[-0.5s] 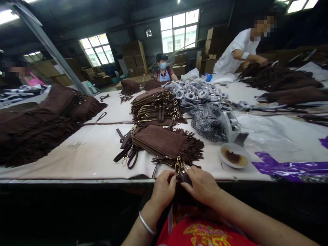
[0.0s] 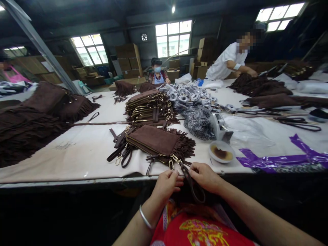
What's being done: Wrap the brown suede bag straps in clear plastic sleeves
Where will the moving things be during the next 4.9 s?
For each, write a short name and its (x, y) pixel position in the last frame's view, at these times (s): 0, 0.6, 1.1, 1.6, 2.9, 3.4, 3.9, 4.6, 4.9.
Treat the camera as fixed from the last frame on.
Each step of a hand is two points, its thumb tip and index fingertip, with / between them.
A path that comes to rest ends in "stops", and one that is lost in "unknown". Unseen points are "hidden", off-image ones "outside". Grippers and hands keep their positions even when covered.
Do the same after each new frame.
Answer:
brown wrist strap with gold clasp: (191, 183) (182, 182) (184, 174) (185, 183) (180, 196) (182, 193) (179, 170) (179, 170) (176, 170)
brown wrist strap with gold clasp: (197, 190) (194, 182) (193, 176) (195, 181) hidden hidden hidden hidden hidden
clear plastic sleeve: hidden hidden hidden hidden (197, 202) (199, 202) (202, 208) (197, 196) (196, 194)
left hand: (179, 170)/(181, 176) (183, 164)/(184, 168) (186, 163)/(185, 169) (189, 165)/(186, 169) (188, 177)/(185, 180) (184, 176)/(185, 180) (178, 164)/(178, 162) (188, 177)/(185, 171) (184, 174)/(183, 172)
right hand: (190, 171)/(191, 177) (234, 151)/(234, 158) (195, 123)/(193, 122) unknown

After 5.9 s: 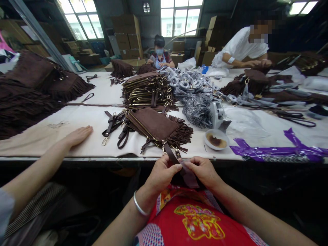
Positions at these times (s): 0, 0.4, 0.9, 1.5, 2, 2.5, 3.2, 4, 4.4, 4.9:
brown wrist strap with gold clasp: (173, 158) (173, 158) (168, 153) (169, 155) (172, 158) (172, 155) (164, 151) (171, 153) (169, 152) (168, 155)
clear plastic sleeve: (189, 176) (186, 175) (183, 175) (181, 176) (187, 180) (185, 174) (183, 168) (188, 178) (186, 171) (182, 172)
left hand: (184, 166)/(183, 159) (184, 167)/(183, 160) (175, 154)/(173, 151) (177, 161)/(176, 157) (174, 159)/(175, 156) (167, 143)/(168, 144) (167, 147)/(167, 146) (168, 145)/(168, 148) (168, 146)/(167, 148) (165, 151)/(167, 152)
right hand: (184, 163)/(187, 168) (184, 163)/(181, 167) (181, 166)/(185, 172) (180, 169)/(180, 171) (182, 171)/(181, 173) (178, 163)/(175, 161) (173, 150)/(173, 151) (177, 158)/(177, 168) (168, 146)/(169, 155) (166, 147)/(167, 156)

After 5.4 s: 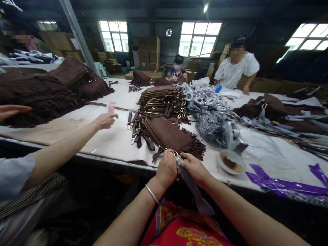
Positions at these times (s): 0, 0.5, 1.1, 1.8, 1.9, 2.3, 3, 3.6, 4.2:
brown wrist strap with gold clasp: (180, 165) (178, 163) (178, 167) (167, 181) (166, 180) (172, 179) (176, 173) (170, 185) (169, 189)
clear plastic sleeve: (195, 190) (190, 188) (187, 190) (165, 195) (163, 198) (170, 198) (176, 175) (170, 199) (167, 198)
left hand: (174, 159)/(177, 157) (171, 156)/(174, 151) (172, 151)/(173, 152) (174, 166)/(175, 171) (170, 164)/(174, 171) (176, 166)/(178, 175) (177, 178)/(179, 179) (176, 167)/(177, 172) (172, 178)/(177, 185)
right hand: (179, 161)/(180, 154) (177, 158)/(176, 147) (176, 153)/(177, 155) (177, 149)/(181, 155) (175, 148)/(181, 154) (173, 147)/(178, 153) (176, 156)/(178, 158) (178, 166)/(172, 159) (176, 162)/(172, 160)

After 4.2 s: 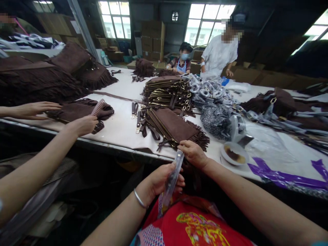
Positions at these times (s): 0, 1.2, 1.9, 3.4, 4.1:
brown wrist strap with gold clasp: (174, 174) (183, 157) (178, 159) (168, 166) (168, 165)
clear plastic sleeve: (172, 182) (185, 153) (179, 157) (161, 171) (160, 171)
left hand: (177, 163)/(182, 171) (187, 150)/(186, 157) (181, 153)/(181, 161) (177, 160)/(172, 152) (177, 160)/(175, 154)
right hand: (181, 150)/(177, 149) (249, 127)/(248, 130) (246, 145)/(244, 148) (177, 154)/(173, 157) (179, 155)/(175, 158)

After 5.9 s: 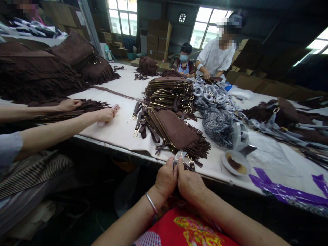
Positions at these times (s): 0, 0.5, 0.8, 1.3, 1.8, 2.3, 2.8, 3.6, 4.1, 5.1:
brown wrist strap with gold clasp: (174, 166) (172, 165) (174, 165) (175, 167) (175, 178) (175, 180) (176, 178) (186, 180) (190, 181) (189, 175)
clear plastic sleeve: (176, 161) (174, 161) (176, 162) (177, 162) (176, 189) (175, 191) (176, 191) (188, 194) (198, 195) (200, 197)
left hand: (177, 165)/(176, 159) (175, 163)/(178, 163) (175, 164)/(179, 162) (178, 163)/(180, 164) (180, 163)/(178, 166) (180, 165)/(180, 169) (180, 164)/(182, 171) (178, 166)/(179, 171) (180, 164)/(177, 170) (186, 178)/(193, 175)
right hand: (182, 176)/(180, 156) (185, 177)/(183, 167) (183, 160)/(183, 169) (183, 163)/(185, 171) (182, 163)/(183, 170) (180, 164)/(181, 169) (178, 165)/(180, 167) (184, 165)/(185, 169) (183, 164)/(183, 172) (186, 170)/(186, 175)

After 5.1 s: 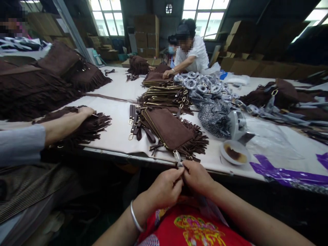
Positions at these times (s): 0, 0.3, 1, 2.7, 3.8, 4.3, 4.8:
brown wrist strap with gold clasp: (184, 172) (200, 184) (192, 154) (192, 162) stops
brown wrist strap with gold clasp: hidden hidden (182, 174) (176, 166) (174, 181) (177, 177) (180, 183)
clear plastic sleeve: (197, 193) (210, 196) (197, 157) (196, 164) stops
clear plastic sleeve: hidden hidden hidden hidden (191, 189) (196, 184) (208, 197)
left hand: (181, 175)/(187, 172) (163, 150)/(163, 143) (186, 173)/(184, 177) (182, 163)/(182, 169) (184, 169)/(182, 172) (188, 170)/(186, 171) (187, 194)/(188, 195)
right hand: (183, 166)/(183, 171) (189, 163)/(188, 167) (195, 155)/(192, 154) (215, 121)/(217, 122) (186, 153)/(186, 159) (187, 161)/(191, 167) (195, 176)/(196, 180)

